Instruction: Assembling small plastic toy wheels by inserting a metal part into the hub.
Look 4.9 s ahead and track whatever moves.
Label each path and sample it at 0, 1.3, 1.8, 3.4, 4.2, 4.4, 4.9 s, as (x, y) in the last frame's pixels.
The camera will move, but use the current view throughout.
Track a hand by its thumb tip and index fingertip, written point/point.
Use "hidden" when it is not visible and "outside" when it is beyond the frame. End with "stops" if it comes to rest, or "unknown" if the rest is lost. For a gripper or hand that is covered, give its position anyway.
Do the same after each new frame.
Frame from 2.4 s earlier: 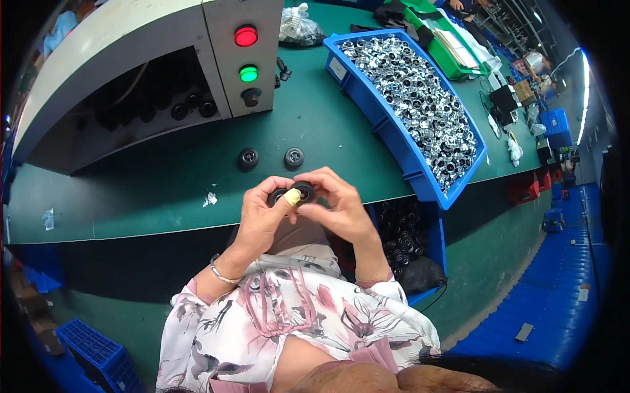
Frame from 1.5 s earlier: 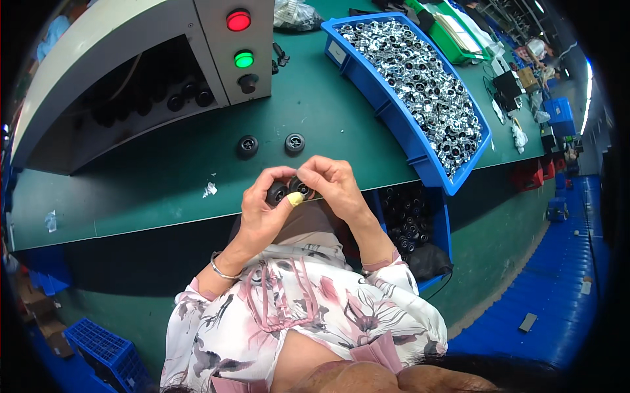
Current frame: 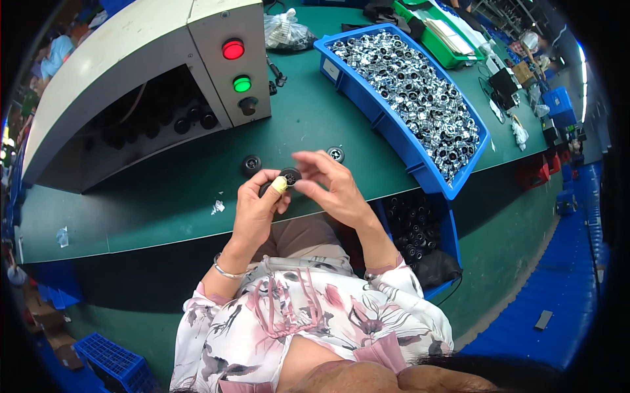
black toy wheel with chrome hub: (252, 164) (252, 164) (252, 164) (280, 205) (281, 199) (283, 204) (289, 213)
black toy wheel with chrome hub: (289, 178) (295, 186) (301, 189) (321, 170) stops
black toy wheel with chrome hub: (267, 190) (276, 197) (280, 199) (268, 226) (258, 216) (255, 218) hidden
left hand: (284, 180)/(287, 178) (291, 184)/(294, 170) (294, 190)/(295, 171) (267, 201)/(286, 200) (276, 204)/(280, 199) (273, 205)/(279, 199) (279, 210)/(284, 211)
right hand: (298, 186)/(295, 161) (306, 187)/(298, 174) (306, 176)/(301, 182) (281, 218)/(279, 189) (290, 198)/(286, 192) (291, 201)/(284, 199) (287, 228)/(286, 200)

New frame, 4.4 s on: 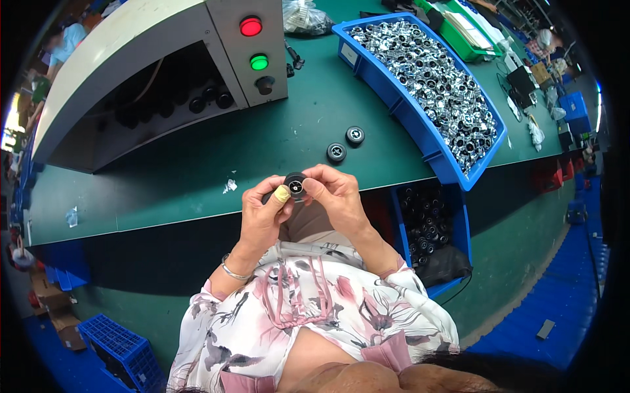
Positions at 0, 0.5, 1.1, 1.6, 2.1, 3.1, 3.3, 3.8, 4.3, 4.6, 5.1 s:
black toy wheel with chrome hub: (296, 186) (302, 194) (366, 131) hidden hidden hidden hidden hidden hidden hidden hidden
black toy wheel with chrome hub: (354, 135) (354, 135) (354, 135) (342, 138) hidden hidden hidden hidden hidden hidden hidden
black toy wheel with chrome hub: (268, 198) hidden hidden (291, 164) (322, 177) hidden hidden hidden hidden hidden hidden
black toy wheel: hidden hidden hidden hidden hidden hidden hidden hidden hidden (244, 154) (282, 188)
left hand: (287, 186)/(293, 180) (292, 190)/(298, 193) (303, 163)/(308, 158) (306, 161)/(307, 146) (325, 166)/(330, 150) (226, 107)/(231, 85) (225, 106)/(233, 85) (173, 91)/(170, 76) (166, 117)/(166, 101) (243, 157)/(243, 149) (276, 197)/(281, 193)
right hand: (305, 182)/(298, 181) (299, 210)/(300, 180) (361, 140)/(363, 120) (325, 172)/(327, 141) (347, 174)/(348, 159) (241, 155)/(231, 130) (240, 165)/(229, 139) (255, 190)/(240, 166) (296, 168)/(288, 146) (286, 174)/(280, 163) (285, 203)/(291, 194)

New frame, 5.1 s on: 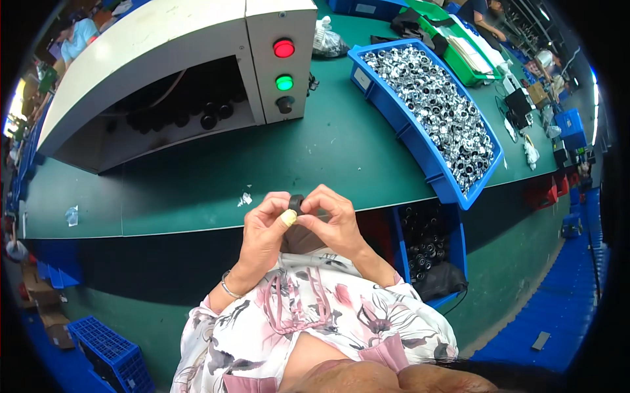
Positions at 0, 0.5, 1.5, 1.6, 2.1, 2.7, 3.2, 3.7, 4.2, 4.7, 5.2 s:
black toy wheel: (296, 203) (304, 241) (297, 235) (303, 231) (317, 231) (320, 229) (345, 230) (353, 227) (339, 227) (342, 230) (339, 233)
chrome hub insert: hidden hidden hidden hidden hidden hidden (448, 141) (363, 231) (352, 232) (343, 233) (339, 237)
left hand: (291, 212)/(296, 208) (304, 247)/(302, 244) (293, 241)/(292, 235) (300, 238)/(298, 232) (313, 239)/(314, 232) (315, 227)/(319, 227) (342, 228)/(346, 228) (348, 229)/(355, 226) (342, 232)/(342, 229) (340, 236)/(345, 229) (336, 235)/(341, 230)
right hand: (298, 218)/(305, 210) (310, 252)/(315, 245) (305, 240)/(306, 232) (308, 241)/(305, 237) (316, 237)/(317, 239) (440, 144)/(433, 130) (448, 150)/(451, 130) (359, 240)/(367, 226) (343, 241)/(350, 233) (343, 241)/(347, 226) (337, 241)/(343, 230)

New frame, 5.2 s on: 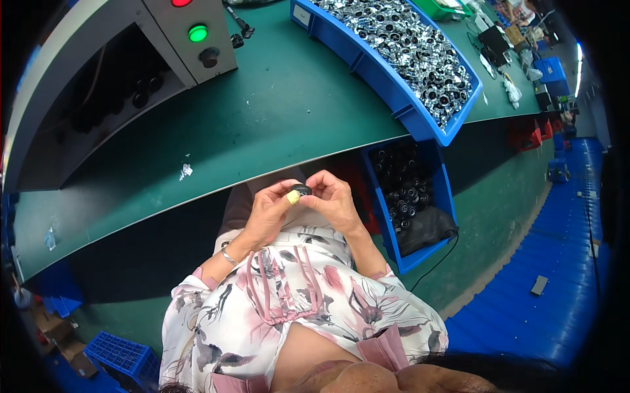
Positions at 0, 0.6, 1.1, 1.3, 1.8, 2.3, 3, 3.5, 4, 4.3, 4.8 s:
black toy wheel: (301, 190) (297, 181) (299, 180) (296, 187) (294, 193) (287, 192) (291, 186) (298, 189) (302, 191) (300, 193) (303, 196)
chrome hub insert: (302, 195) (299, 184) (300, 182) (296, 189) (294, 194) hidden hidden (298, 189) (302, 195) stops
left hand: (297, 192)/(303, 186) (293, 184)/(296, 179) (297, 189)/(296, 176) (305, 194)/(304, 179) (299, 199)/(297, 190) (289, 197)/(288, 190) (290, 192)/(289, 185) (287, 187)/(294, 184) (301, 196)/(304, 187) (300, 196)/(296, 179) (298, 198)/(302, 184)
right hand: (301, 199)/(305, 185) (298, 190)/(301, 181) (306, 183)/(304, 176) (303, 188)/(303, 188) (302, 197)/(300, 192) (297, 196)/(298, 192) (297, 195)/(299, 187) (297, 203)/(302, 179) (310, 191)/(307, 183) (307, 190)/(303, 190) (304, 208)/(305, 182)

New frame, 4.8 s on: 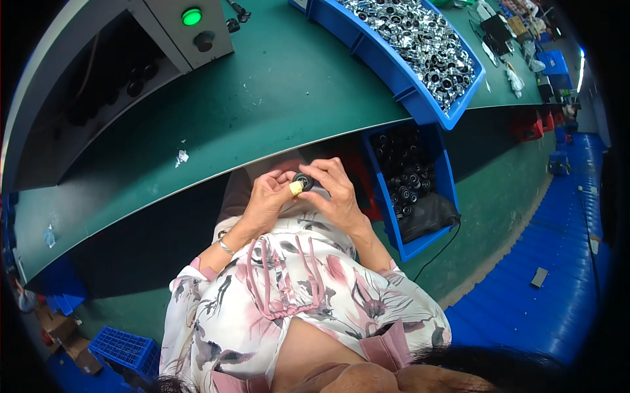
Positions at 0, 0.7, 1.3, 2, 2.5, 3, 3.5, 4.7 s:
black toy wheel: (303, 182) (307, 185) (312, 160) (281, 124) (285, 122) (288, 124) (290, 128) (261, 92)
chrome hub insert: (303, 182) (307, 185) (311, 160) (282, 125) (284, 122) (288, 124) (290, 127) (261, 91)
left hand: (298, 183)/(302, 169) (296, 182)/(305, 179) (298, 157)/(313, 159) (269, 126)/(276, 128) (288, 134)/(278, 105) (289, 138)/(282, 111) (292, 142)/(286, 118) (267, 102)/(266, 75)
right hand: (304, 193)/(305, 167) (306, 200)/(310, 171) (301, 174)/(315, 143) (282, 142)/(277, 104) (302, 127)/(296, 106) (303, 119)/(296, 129) (301, 113)/(299, 131) (388, 59)/(391, 47)

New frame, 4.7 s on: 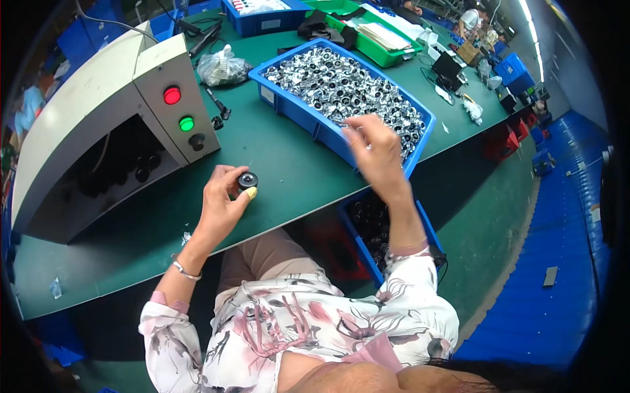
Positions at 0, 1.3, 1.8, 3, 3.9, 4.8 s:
black toy wheel: (247, 181) (254, 163) stops
chrome hub insert: (247, 180) (253, 162) stops
chrome hub insert: hidden (338, 123) (260, 194) stops
black toy wheel: hidden hidden (170, 193) (255, 259) (263, 262) (262, 254)
left hand: (253, 188)/(250, 166) (139, 153)/(141, 136) (169, 198)/(166, 191) (256, 267)/(256, 266) (264, 270)/(259, 268) (257, 257)/(264, 253)
right hand: (344, 140)/(345, 128) (342, 129)/(341, 115) (261, 198)/(260, 186) (263, 270)/(268, 266) (269, 267)/(265, 266) (262, 198)/(259, 187)

